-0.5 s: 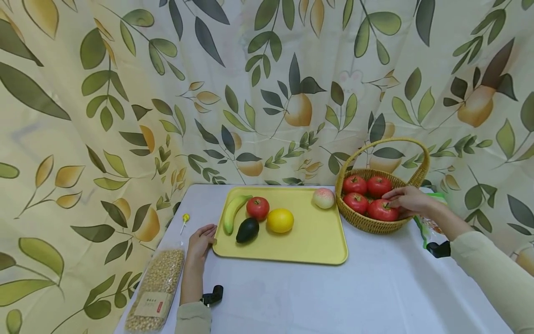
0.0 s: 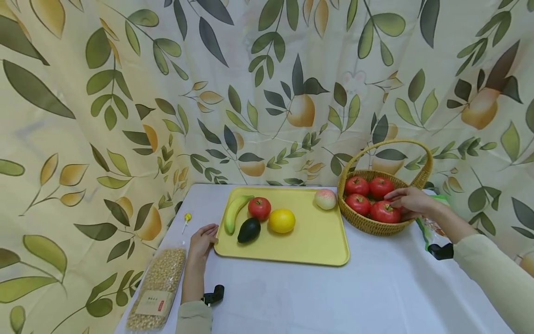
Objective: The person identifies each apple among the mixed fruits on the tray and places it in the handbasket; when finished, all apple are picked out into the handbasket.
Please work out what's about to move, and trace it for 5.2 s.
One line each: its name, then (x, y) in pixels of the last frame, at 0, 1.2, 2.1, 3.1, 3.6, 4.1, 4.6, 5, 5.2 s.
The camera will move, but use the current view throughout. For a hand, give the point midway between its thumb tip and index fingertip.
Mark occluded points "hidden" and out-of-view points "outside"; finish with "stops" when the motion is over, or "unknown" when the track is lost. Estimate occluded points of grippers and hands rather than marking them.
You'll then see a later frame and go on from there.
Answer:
right hand: (397, 200) (358, 184) (318, 185) (295, 184) (290, 183) (282, 185) (273, 189) stops

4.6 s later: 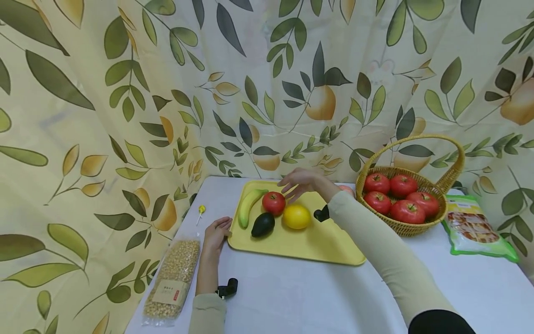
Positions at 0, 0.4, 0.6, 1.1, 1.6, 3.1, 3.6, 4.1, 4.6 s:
red apple: (274, 204) (274, 204) (274, 204) (274, 204) (274, 204) (276, 199) (278, 195) (279, 194) (285, 192)

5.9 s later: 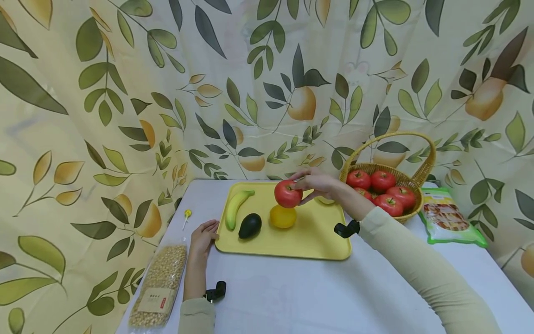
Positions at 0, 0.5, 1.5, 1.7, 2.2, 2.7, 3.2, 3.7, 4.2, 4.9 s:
red apple: (288, 194) (296, 193) (315, 191) (320, 191) (333, 188) (347, 185) (362, 184) (375, 182) (378, 181) (380, 182)
right hand: (299, 184) (308, 183) (327, 182) (332, 181) (346, 179) (360, 177) (376, 175) (388, 173) (392, 172) (394, 173)

